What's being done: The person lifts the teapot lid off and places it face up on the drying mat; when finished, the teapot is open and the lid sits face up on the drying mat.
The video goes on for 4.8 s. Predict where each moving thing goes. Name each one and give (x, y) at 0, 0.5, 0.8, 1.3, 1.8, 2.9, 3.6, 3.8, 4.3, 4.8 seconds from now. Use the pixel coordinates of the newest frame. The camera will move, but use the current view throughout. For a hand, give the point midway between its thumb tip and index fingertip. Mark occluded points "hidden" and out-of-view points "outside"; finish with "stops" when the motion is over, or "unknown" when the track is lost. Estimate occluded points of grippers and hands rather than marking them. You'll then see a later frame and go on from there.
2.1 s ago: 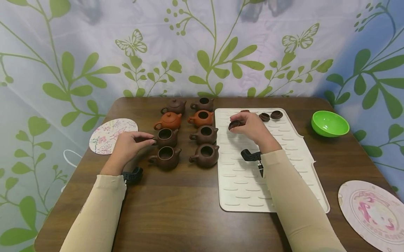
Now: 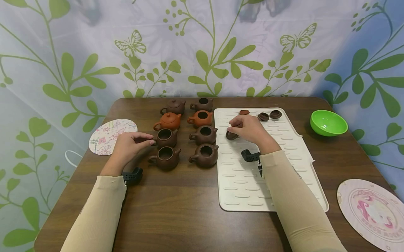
left hand: (156, 140) (156, 141) (156, 141) (157, 136) (158, 125) stops
right hand: (232, 126) (234, 123) (230, 122) (209, 118) (183, 115) (167, 115) stops

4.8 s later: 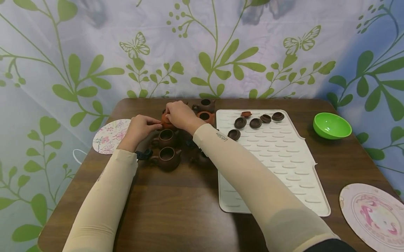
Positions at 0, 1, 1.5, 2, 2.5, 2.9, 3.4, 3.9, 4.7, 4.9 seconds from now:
orange clay teapot lid: (167, 117) (168, 118) (170, 118) (180, 113) (201, 117) (228, 117) (252, 123) (252, 135) stops
right hand: (169, 116) (168, 113) (171, 114) (178, 114) (201, 116) (229, 117) (252, 123) (253, 136) stops

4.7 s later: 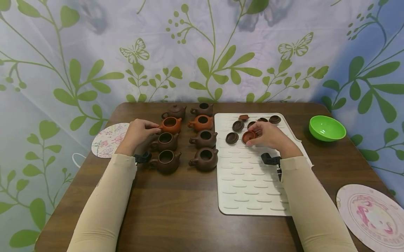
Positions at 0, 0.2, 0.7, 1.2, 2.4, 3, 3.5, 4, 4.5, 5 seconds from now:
left hand: (161, 129) (161, 129) (161, 128) (161, 126) (166, 115) stops
right hand: (251, 138) (251, 137) (253, 134) (254, 132) (181, 111) (177, 109) (177, 107) (175, 106) (175, 103) (178, 105)

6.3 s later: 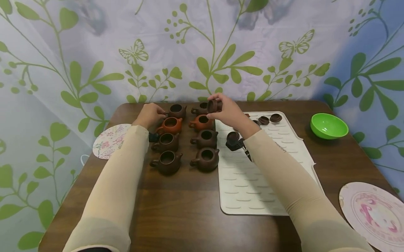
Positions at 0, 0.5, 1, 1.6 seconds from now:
purple-brown teapot lid: (214, 106) (248, 113) (269, 123) hidden
right hand: (210, 107) (246, 112) (269, 123) unknown

